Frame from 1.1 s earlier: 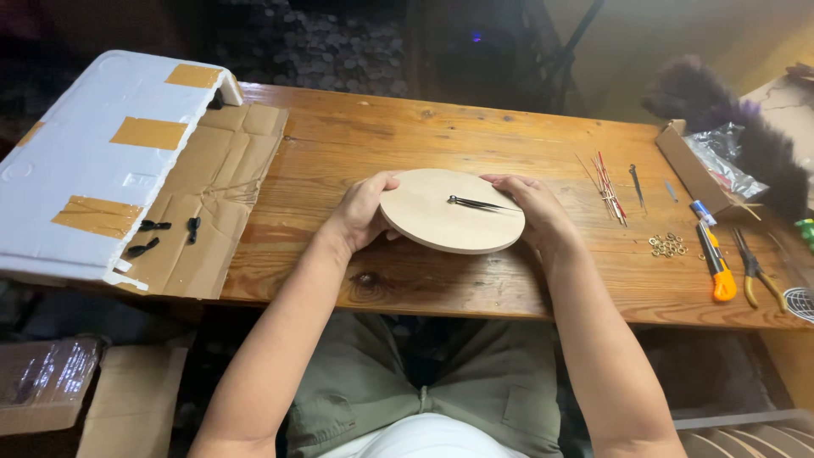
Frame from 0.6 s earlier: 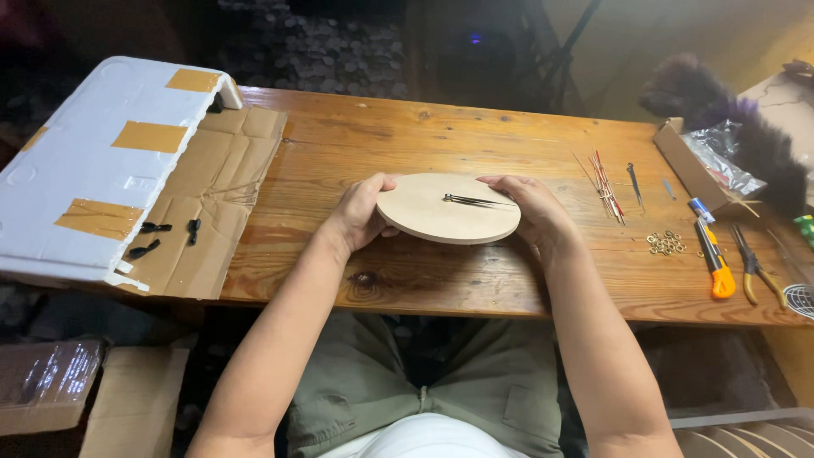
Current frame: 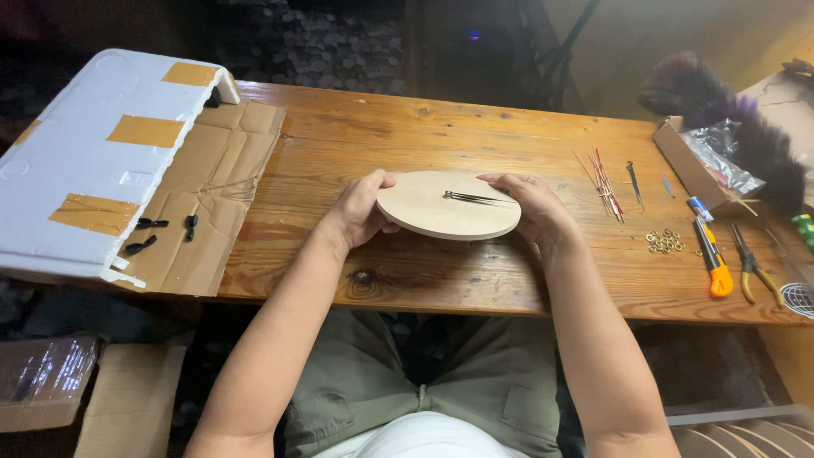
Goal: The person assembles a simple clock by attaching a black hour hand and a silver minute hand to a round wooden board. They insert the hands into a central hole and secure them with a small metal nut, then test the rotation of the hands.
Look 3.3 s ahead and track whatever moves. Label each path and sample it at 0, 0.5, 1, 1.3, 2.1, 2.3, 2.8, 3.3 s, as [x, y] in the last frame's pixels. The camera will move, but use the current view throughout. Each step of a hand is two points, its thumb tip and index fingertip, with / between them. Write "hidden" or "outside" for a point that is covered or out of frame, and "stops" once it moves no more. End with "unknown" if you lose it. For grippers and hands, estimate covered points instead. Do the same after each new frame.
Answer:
round wooden clock board with black hands: [448, 205] [448, 204] [448, 206] [448, 206] [437, 170] [439, 165] [454, 175] [455, 179]
left hand: [396, 181]/[414, 175] [396, 180]/[414, 178] [397, 181]/[414, 179] [397, 182]/[415, 179] [402, 163]/[396, 160] [403, 160]/[396, 147] [424, 170]/[415, 157] [426, 173]/[418, 158]
right hand: [491, 185]/[481, 177] [492, 186]/[480, 179] [490, 184]/[479, 177] [491, 185]/[480, 178] [500, 169]/[499, 151] [505, 167]/[504, 150] [471, 184]/[510, 140] [467, 186]/[510, 144]

